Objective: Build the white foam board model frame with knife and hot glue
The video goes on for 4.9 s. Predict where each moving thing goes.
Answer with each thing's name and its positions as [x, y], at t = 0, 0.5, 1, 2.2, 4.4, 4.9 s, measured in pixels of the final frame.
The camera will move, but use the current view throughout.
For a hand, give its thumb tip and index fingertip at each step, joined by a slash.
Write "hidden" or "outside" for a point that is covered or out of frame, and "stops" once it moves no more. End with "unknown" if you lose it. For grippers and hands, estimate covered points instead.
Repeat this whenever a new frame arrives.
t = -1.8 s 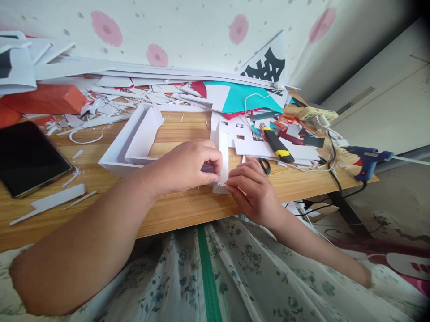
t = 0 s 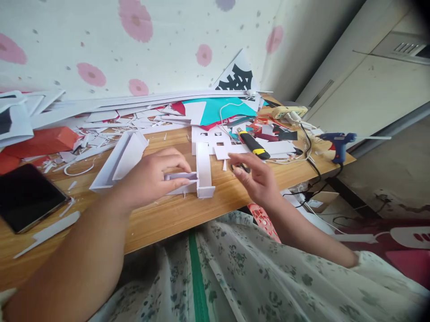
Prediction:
white foam board model frame: [161, 174] [163, 176] hidden [149, 173] [140, 190] [138, 190]
yellow and black utility knife: [253, 145] [253, 145] [253, 145] [253, 145] [253, 145] [262, 135]
left hand: [187, 177]/[189, 177] [171, 187]/[172, 181] unknown
right hand: [232, 172]/[225, 160] [244, 190]/[236, 188] [252, 185]/[245, 182] [200, 200]/[188, 197] [260, 161]/[257, 157] [254, 142]/[256, 129]

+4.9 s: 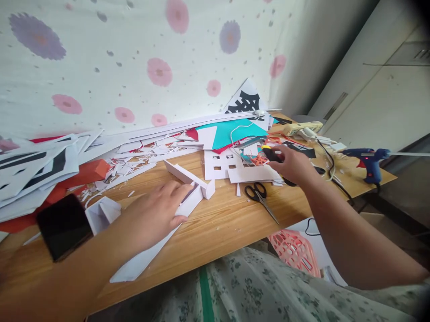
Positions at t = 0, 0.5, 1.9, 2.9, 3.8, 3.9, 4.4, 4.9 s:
yellow and black utility knife: [277, 157] [257, 237] [242, 236] [245, 241] [244, 242] [244, 242] [243, 243] [240, 244]
right hand: [269, 163]/[269, 150] [252, 228]/[236, 206] [245, 241]/[222, 219] [244, 236]/[225, 215] [241, 235]/[224, 213] [240, 235]/[223, 213] [237, 235]/[221, 216] [234, 236]/[218, 217]

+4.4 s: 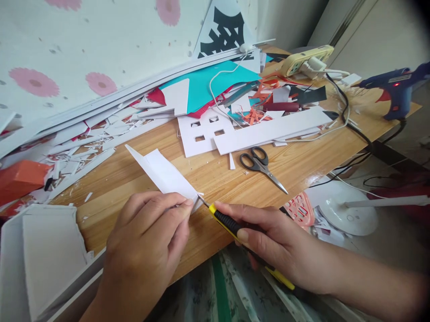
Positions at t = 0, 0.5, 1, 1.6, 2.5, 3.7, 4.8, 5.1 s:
white foam board model frame: [105, 250] [105, 252] [107, 252] [109, 249] [110, 249] [110, 248] [107, 250] [101, 262]
yellow and black utility knife: [246, 241] [242, 239] [247, 234] [249, 243] [245, 244] [247, 247] [262, 212] [281, 185]
small thin white foam offcut: [200, 198] [202, 197] [219, 189] [198, 194] [197, 196] [201, 195] [218, 175] [239, 150]
left hand: [179, 213]/[194, 210] [181, 212]/[194, 212] [181, 210]/[192, 213] [182, 211]/[194, 214] [181, 212]/[194, 215] [182, 211]/[194, 214] [180, 213]/[192, 210] [166, 243]/[175, 249]
right hand: [237, 232]/[210, 208] [232, 231]/[208, 209] [240, 228]/[218, 203] [242, 234]/[211, 202] [235, 237]/[206, 206] [236, 236]/[212, 207] [255, 205]/[235, 183] [280, 187]/[262, 159]

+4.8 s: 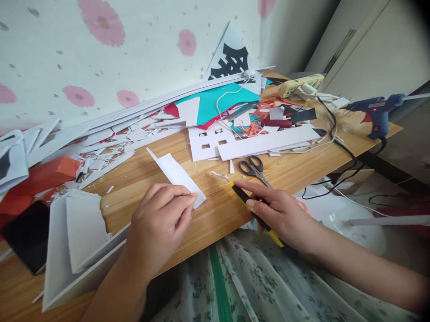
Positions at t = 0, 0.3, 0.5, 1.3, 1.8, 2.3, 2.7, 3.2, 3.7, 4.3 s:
yellow and black utility knife: [254, 209] [271, 187] [276, 185] [283, 249] [277, 180] [268, 156] [276, 156] stops
small thin white foam offcut: [219, 176] [236, 156] [235, 157] [209, 229] [179, 255] [239, 293] [216, 250] [213, 216] [211, 215] [212, 222]
left hand: [188, 202]/[197, 200] [177, 220]/[185, 220] [184, 229]/[192, 227] [204, 243]/[206, 252] [167, 274]/[169, 288] [230, 302]/[227, 311] [212, 261]/[212, 271] [210, 222]/[205, 236] [205, 220]/[203, 229] [209, 223]/[205, 236]
right hand: [247, 201]/[233, 183] [267, 186]/[255, 164] [274, 195]/[261, 169] [287, 268]/[271, 241] [280, 190]/[269, 173] [261, 166]/[253, 152] [239, 213]/[235, 219] [219, 192]/[213, 194] [216, 189]/[216, 194] [218, 216]/[215, 222]

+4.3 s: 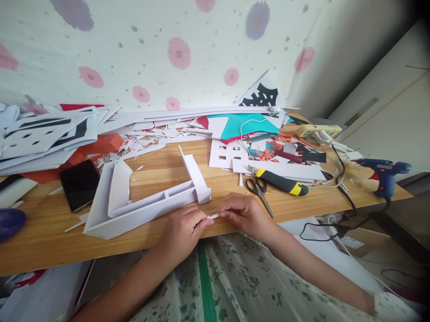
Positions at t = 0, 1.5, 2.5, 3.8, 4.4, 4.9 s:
white foam board model frame: [148, 202] [149, 203] [164, 183] [168, 179] [170, 180] [172, 179]
yellow and black utility knife: [280, 182] [280, 182] [275, 176] [288, 162] stops
left hand: [210, 217]/[204, 227] [122, 230]/[132, 212] [147, 169]/[159, 178] [152, 223]/[152, 196] [154, 221]/[157, 203] [155, 220]/[156, 208]
right hand: [220, 213]/[216, 217] [231, 209]/[222, 211] [269, 177]/[264, 166] [197, 198]/[168, 195] [192, 200]/[165, 197] [190, 201]/[172, 197]

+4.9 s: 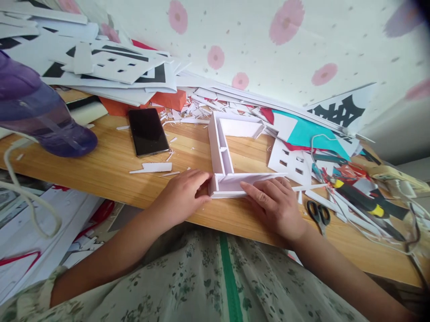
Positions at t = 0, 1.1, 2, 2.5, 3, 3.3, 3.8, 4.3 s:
white foam board model frame: [230, 161] [230, 160] [231, 163] [228, 161] [231, 160] [231, 158] [231, 153] [228, 151]
left hand: [207, 196]/[211, 184] [215, 202]/[211, 184] [202, 199]/[205, 199] [202, 197]/[205, 180] [215, 193]/[213, 174] [216, 190]/[211, 173] [211, 186]/[206, 171] [248, 194]/[281, 168]
right hand: [250, 194]/[241, 184] [250, 194]/[241, 183] [255, 202]/[246, 198] [246, 192]/[249, 196] [248, 190]/[250, 194] [289, 191]/[286, 189] [298, 184]/[288, 180] [297, 183]/[287, 181]

